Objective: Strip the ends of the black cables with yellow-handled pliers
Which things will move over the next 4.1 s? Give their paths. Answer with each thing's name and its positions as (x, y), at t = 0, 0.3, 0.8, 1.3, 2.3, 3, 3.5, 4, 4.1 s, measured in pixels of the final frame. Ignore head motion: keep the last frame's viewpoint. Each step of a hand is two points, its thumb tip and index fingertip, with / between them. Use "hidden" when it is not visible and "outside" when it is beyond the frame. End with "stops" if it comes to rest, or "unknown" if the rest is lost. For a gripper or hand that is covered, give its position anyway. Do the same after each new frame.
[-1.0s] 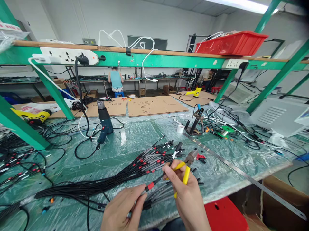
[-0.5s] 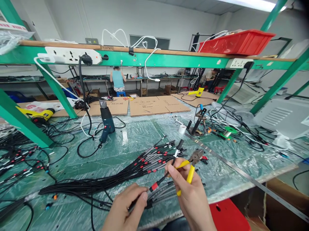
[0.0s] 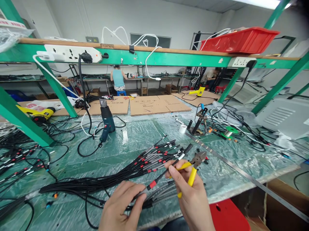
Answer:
yellow-handled pliers: (194, 167) (194, 167) (189, 170) (180, 172) (178, 170) (179, 170) (177, 165) (168, 164) (167, 165)
black cable with grey sleeve: (158, 179) (157, 177) (155, 176) (155, 179) (154, 182) (153, 183) (155, 182) (147, 180) (146, 178)
small red sleeve piece: (153, 184) (151, 182) (149, 181) (150, 183) (150, 187) (148, 188) (151, 188) (143, 185) (142, 184)
left hand: (143, 196)/(147, 192) (139, 194)/(145, 188) (135, 192)/(143, 186) (134, 193)/(143, 188) (145, 195)/(148, 195) (139, 195)/(146, 195) (143, 198)/(145, 195) (142, 191)/(146, 195) (141, 188)/(144, 201)
right hand: (172, 168)/(175, 168) (173, 168)/(175, 168) (170, 171)/(169, 172) (164, 174)/(160, 176) (161, 175)/(157, 174) (164, 173)/(158, 174) (161, 166)/(158, 170) (154, 166)/(152, 170) (154, 168)/(151, 173)

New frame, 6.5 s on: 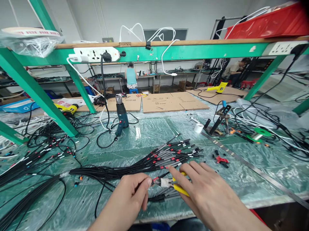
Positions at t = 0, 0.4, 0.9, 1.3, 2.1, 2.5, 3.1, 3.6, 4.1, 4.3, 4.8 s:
yellow-handled pliers: (174, 184) (175, 182) (174, 185) (174, 186) (188, 159) (196, 175) (185, 172) (187, 179) (190, 165) (183, 163) (176, 172)
black cable with grey sleeve: (160, 176) (154, 184) (154, 183) (154, 183) (168, 227) (166, 174) (169, 180) (164, 185) (168, 173) (162, 168) (156, 167)
small red sleeve piece: (155, 180) (157, 182) (156, 183) (155, 182) (170, 230) (160, 177) (165, 186) (157, 184) (163, 172) (159, 173) (154, 173)
left hand: (152, 177)/(147, 205) (154, 177)/(148, 205) (154, 177)/(149, 206) (152, 179)/(146, 207) (170, 221)/outside (158, 177)/(157, 199) (160, 186)/(165, 191) (157, 179)/(156, 187) (159, 186)/(159, 188) (156, 181)/(155, 204) (154, 179)/(155, 201)
right hand: (181, 184)/(169, 167) (179, 186)/(170, 169) (179, 188)/(168, 172) (180, 190)/(170, 177) (187, 162)/(185, 149) (182, 178)/(186, 179) (167, 170)/(174, 177) (169, 175)/(175, 182) (170, 165)/(177, 169) (167, 165)/(171, 167) (159, 171)/(165, 175)

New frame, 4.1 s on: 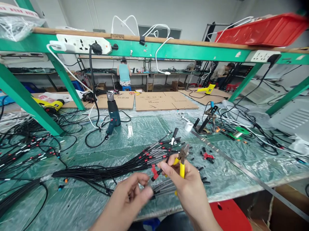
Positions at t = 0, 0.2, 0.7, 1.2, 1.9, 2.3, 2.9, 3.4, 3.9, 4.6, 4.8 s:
yellow-handled pliers: (182, 163) (175, 162) (168, 171) (164, 177) (230, 162) (220, 159) (221, 158) (227, 161) (208, 172) (196, 160) (196, 160)
black cable with grey sleeve: (160, 171) (154, 166) (148, 166) (150, 161) (141, 165) (138, 159) (136, 154) (136, 153) (139, 148) (144, 139) (143, 141)
small red sleeve piece: (154, 171) (151, 172) (146, 173) (143, 170) (191, 157) (206, 156) (212, 158) (216, 161) (211, 158) stops
left hand: (150, 184)/(150, 186) (148, 180)/(146, 203) (146, 178)/(146, 200) (141, 174)/(146, 173) (142, 170)/(140, 188) (138, 163)/(146, 173) (133, 157)/(141, 167) (134, 160)/(144, 164) (138, 151)/(146, 155) (140, 144)/(148, 149) (140, 145)/(145, 152)
right hand: (162, 163)/(168, 167) (159, 164)/(162, 166) (150, 170)/(157, 173) (149, 174)/(155, 180) (201, 157)/(208, 157) (207, 156)/(211, 159) (214, 157)/(221, 160) (219, 158)/(224, 162) (202, 169)/(207, 168) (158, 137)/(155, 140) (144, 130)/(141, 136)

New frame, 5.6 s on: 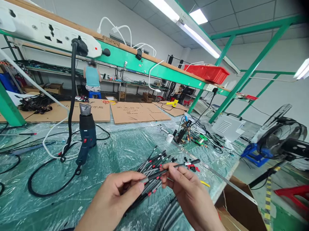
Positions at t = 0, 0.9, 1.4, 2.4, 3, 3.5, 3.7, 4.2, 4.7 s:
black cable with grey sleeve: (154, 176) (154, 178) (155, 178) (155, 179) (157, 182) (157, 181) (157, 181) (160, 184) (153, 172)
left hand: (144, 184)/(147, 180) (145, 183)/(148, 181) (145, 185)/(151, 176) (144, 186)/(147, 181) (147, 188)/(145, 218) (148, 186)/(149, 209) (148, 188)/(153, 193) (152, 191)/(157, 192) (154, 181)/(159, 192)
right hand: (171, 166)/(162, 168) (174, 166)/(166, 169) (175, 169)/(167, 169) (176, 168)/(166, 170) (178, 166)/(168, 171) (175, 163)/(165, 169) (174, 161)/(167, 173) (173, 160)/(171, 173) (164, 161)/(154, 164)

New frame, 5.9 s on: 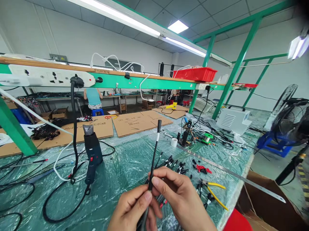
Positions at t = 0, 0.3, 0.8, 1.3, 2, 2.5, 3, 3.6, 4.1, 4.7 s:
left hand: (154, 191)/(160, 209) (151, 191)/(159, 203) (150, 190)/(157, 201) (154, 191)/(158, 210) (152, 194)/(159, 193) (148, 196)/(153, 186) unknown
right hand: (153, 177)/(150, 183) (152, 180)/(150, 180) (151, 181)/(149, 181) (153, 181)/(150, 182) (155, 182)/(152, 182) (155, 183)/(150, 179) (157, 178)/(152, 187) (169, 167)/(164, 175) (177, 173)/(170, 175) (177, 177)/(171, 179)

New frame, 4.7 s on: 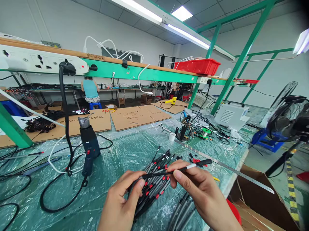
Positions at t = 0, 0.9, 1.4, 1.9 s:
yellow-handled pliers: (216, 179) (206, 180) (216, 169) (167, 189)
black cable with grey sleeve: (150, 175) (151, 176) (143, 173) (143, 174)
left hand: (145, 182)/(149, 175) (151, 179)/(158, 178) (144, 174)/(153, 172) (143, 178)/(152, 179)
right hand: (175, 171)/(169, 173) (207, 182)/(208, 176) (212, 169)/(208, 170) (170, 193)/(164, 171)

